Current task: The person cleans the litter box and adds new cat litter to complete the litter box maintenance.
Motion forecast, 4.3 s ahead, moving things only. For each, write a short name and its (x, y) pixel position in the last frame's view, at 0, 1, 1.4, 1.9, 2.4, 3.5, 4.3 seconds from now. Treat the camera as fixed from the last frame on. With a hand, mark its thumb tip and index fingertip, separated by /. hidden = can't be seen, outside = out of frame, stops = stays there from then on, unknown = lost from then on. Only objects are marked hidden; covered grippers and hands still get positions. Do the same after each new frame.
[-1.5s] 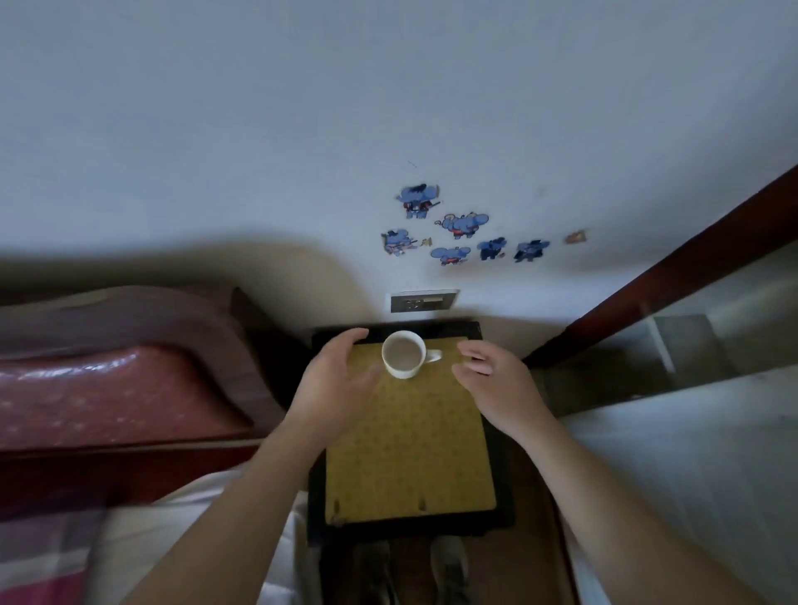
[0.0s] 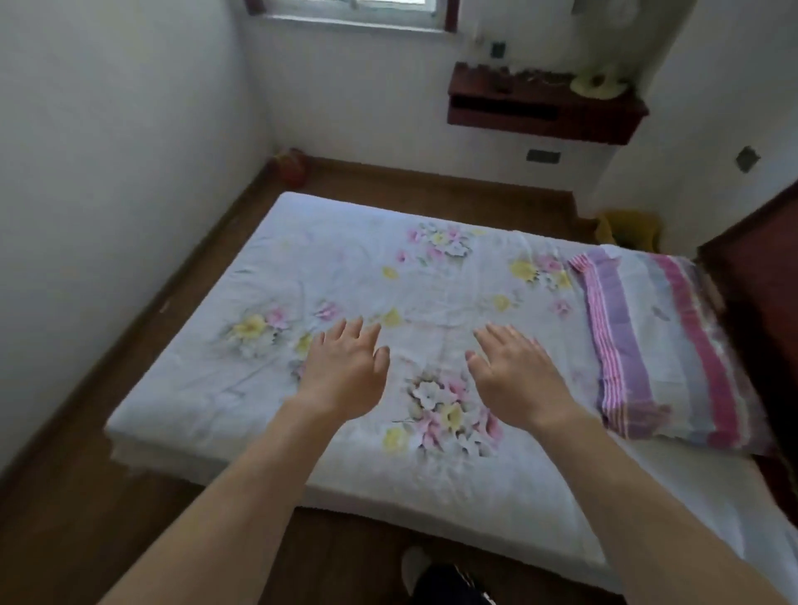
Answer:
left hand: (382, 346)/(375, 329) outside outside outside outside (169, 55)/(181, 57) (311, 28)/(320, 32)
right hand: (472, 349)/(474, 329) outside outside outside outside (192, 60)/(207, 67) (326, 45)/(338, 51)

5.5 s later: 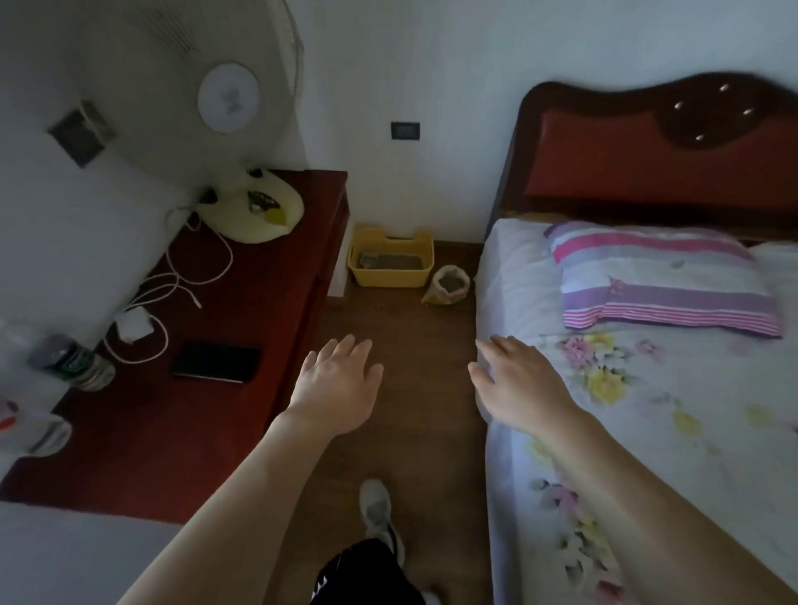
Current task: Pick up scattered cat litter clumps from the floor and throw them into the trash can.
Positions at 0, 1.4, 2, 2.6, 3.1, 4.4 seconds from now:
handful of grey cat litter clumps: hidden hidden (394, 311) (376, 309) (375, 308) (382, 316)
left hand: (378, 361)/(366, 332) (390, 279)/(384, 271) (397, 314)/(392, 308) (378, 311)/(377, 307) (377, 311)/(374, 302) (385, 318)/(384, 313)
right hand: (472, 361)/(478, 337) (406, 273)/(406, 270) (401, 311)/(402, 304) (394, 313)/(393, 310) (384, 307)/(379, 301) (389, 314)/(390, 313)

